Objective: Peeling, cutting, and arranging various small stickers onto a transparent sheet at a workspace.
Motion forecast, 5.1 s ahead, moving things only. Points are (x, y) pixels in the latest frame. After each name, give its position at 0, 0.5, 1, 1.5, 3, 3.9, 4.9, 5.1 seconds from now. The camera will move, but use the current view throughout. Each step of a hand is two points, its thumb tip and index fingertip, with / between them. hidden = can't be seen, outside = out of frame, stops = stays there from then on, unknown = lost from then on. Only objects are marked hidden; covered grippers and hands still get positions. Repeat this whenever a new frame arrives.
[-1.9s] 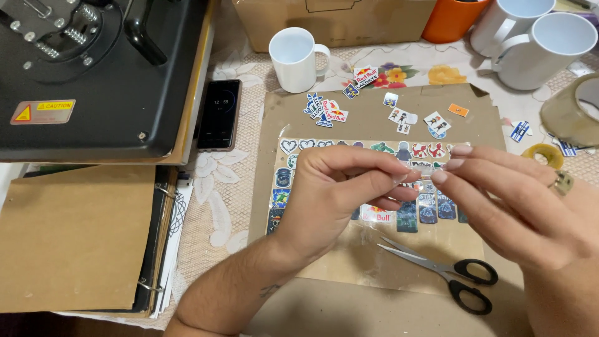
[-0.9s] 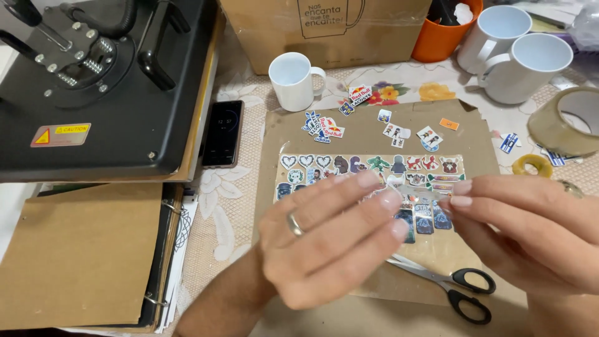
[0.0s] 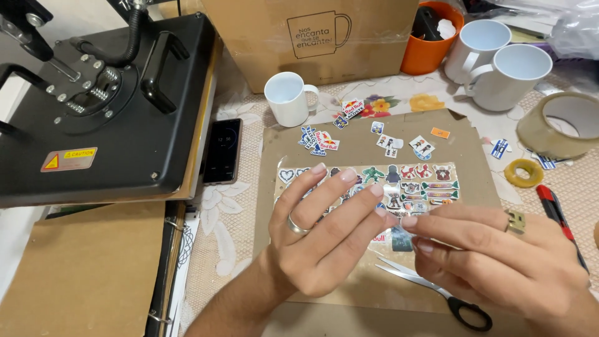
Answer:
black-handled scissors: (440, 290) (440, 290) (440, 290) (440, 290) (447, 299) (409, 287) (437, 316) (437, 316)
small piece of clear tape: (397, 219) (401, 230) (414, 230) (402, 232) (388, 207) (403, 215) (415, 299) (414, 292)
left hand: (387, 221)/(384, 211) (384, 220)/(384, 219) (395, 256)/(393, 221) (394, 246)/(391, 223) (360, 197)/(358, 193) (385, 211)/(383, 212) (386, 316)/(375, 303) (407, 302)/(382, 305)
right hand: (431, 226)/(431, 241) (426, 243)/(428, 249) (430, 242)/(433, 230) (423, 235)/(416, 226) (470, 321)/(455, 296) (375, 295)/(395, 282) (422, 296)/(409, 288) (421, 283)/(405, 275)

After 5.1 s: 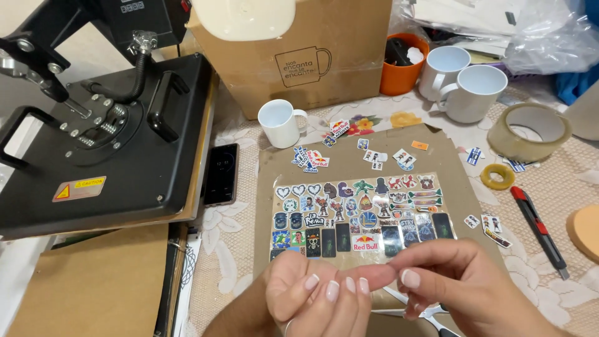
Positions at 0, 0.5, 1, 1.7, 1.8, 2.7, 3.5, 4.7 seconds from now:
small piece of clear tape: (393, 280) (394, 242) (394, 237) (388, 240) (388, 239) (386, 229) (386, 234) (375, 209)
left hand: (382, 283)/(362, 288) (377, 243)/(368, 251) (382, 246)/(386, 256) (380, 252)/(387, 258) (383, 257)/(387, 258) (378, 228)/(353, 181) (377, 236)/(366, 169) (370, 224)/(367, 178)
right hand: (403, 275)/(390, 270) (414, 238)/(407, 240) (410, 247)/(402, 253) (406, 240)/(395, 234) (405, 242)/(392, 233) (398, 236)/(396, 227) (442, 260)/(398, 233) outside/(429, 304)

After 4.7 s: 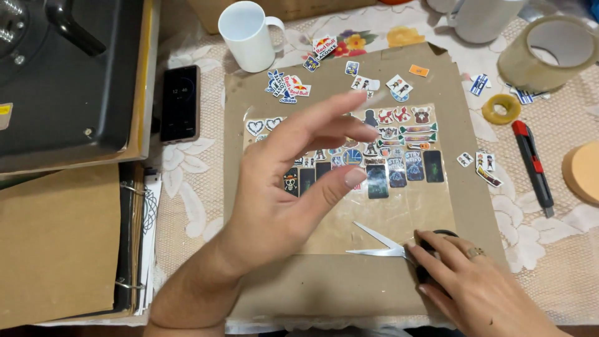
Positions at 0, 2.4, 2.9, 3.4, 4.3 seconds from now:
black-handled scissors: (402, 252) hidden (414, 316) (414, 297) (394, 260)
small piece of clear tape: (371, 150) hidden hidden (342, 229) (364, 212)
left hand: (362, 170)/(361, 105) (347, 285)/(355, 224) (348, 278)/(353, 223) (336, 234)/(345, 226) (361, 219)/(368, 212)

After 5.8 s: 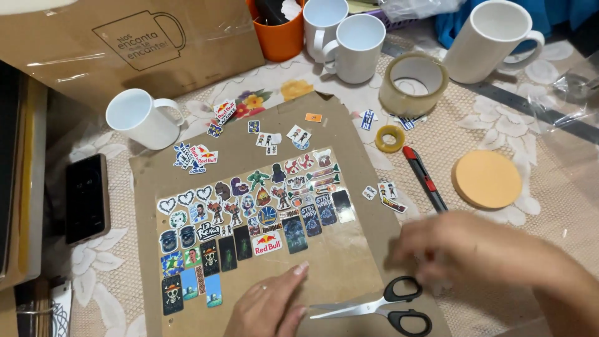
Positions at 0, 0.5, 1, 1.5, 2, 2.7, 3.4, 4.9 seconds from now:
black and yellow logo sticker: (393, 204) (405, 200) (408, 181) (395, 164) (408, 164) (357, 290) (356, 285) (296, 207)
left hand: (305, 307)/(301, 268) (329, 325)/(330, 272) (314, 323)/(317, 274) (320, 319)/(315, 277) (316, 313)/(292, 260) (342, 318)/(340, 316) (340, 310)/(331, 304) (212, 301)/(194, 259)
right hand: (428, 274)/(404, 269) (412, 209)/(414, 192) (421, 202)/(419, 183) (405, 171)/(399, 159) (407, 170)/(408, 168) (380, 299)/(369, 293) (365, 293)/(362, 285) (307, 206)/(308, 189)

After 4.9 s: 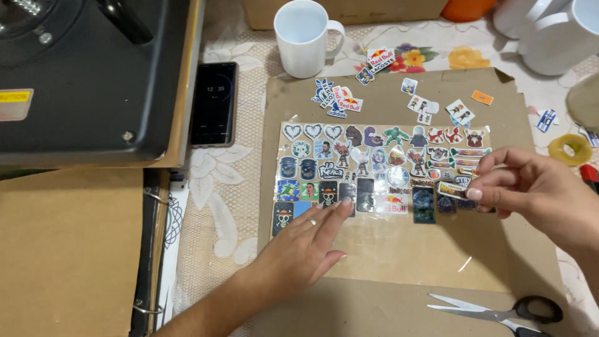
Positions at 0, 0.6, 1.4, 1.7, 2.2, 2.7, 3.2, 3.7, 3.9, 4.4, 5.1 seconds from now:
black and yellow logo sticker: (454, 191) (538, 178) (362, 226) (358, 224) (362, 222) (362, 224) stops
left hand: (343, 253)/(350, 207) (382, 276)/(390, 211) (334, 238)/(331, 192) (334, 241)/(338, 197) (331, 236)/(356, 221) (337, 244)/(362, 225) (365, 259)/(383, 220) (434, 297)/(435, 245) (412, 290)/(408, 215) (399, 289)/(415, 278) (423, 308)/(426, 265)
right hand: (472, 195)/(479, 177) (552, 188)/(549, 180) (373, 224)/(379, 208) (369, 225)/(380, 207) (374, 223)/(378, 213) (376, 232)/(386, 227) (433, 259)/(416, 239) (467, 281)/(448, 256) (476, 278)/(459, 248) (540, 172)/(543, 148) (463, 128)/(469, 81)

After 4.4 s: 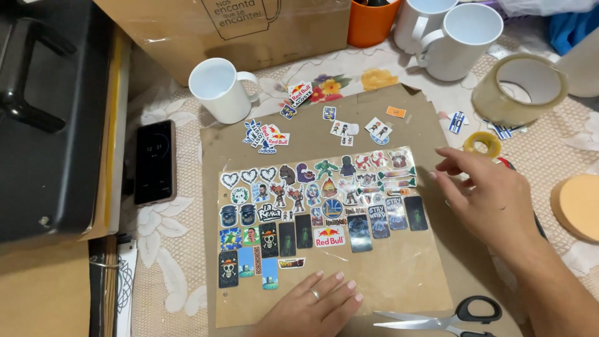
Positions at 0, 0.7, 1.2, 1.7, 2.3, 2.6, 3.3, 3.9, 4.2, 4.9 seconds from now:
white sticker with two cartoon figures: (378, 128) (370, 133) (388, 117) hidden hidden hidden (389, 124) stops
round light blue sticker: (380, 139) (380, 139) (380, 139) (367, 138) (365, 142) (364, 127) (370, 73) (308, 288) (305, 304) (307, 316)
left hand: (341, 314)/(355, 298) (335, 336)/(338, 291) (295, 288)/(299, 273) (203, 237)/(205, 221) (201, 241)/(200, 222) (303, 294)/(309, 256) (299, 283)/(296, 244) (294, 301)/(296, 292) (282, 309)/(292, 305) (292, 318)/(297, 315)
right hand: (440, 175)/(439, 152) (373, 145)/(370, 101) (392, 121)/(389, 84) (373, 138)/(369, 104) (373, 140)/(363, 110) (361, 129)/(366, 94) (357, 89)/(364, 72) (311, 292)/(310, 288) (311, 315)/(309, 287) (317, 313)/(309, 308)

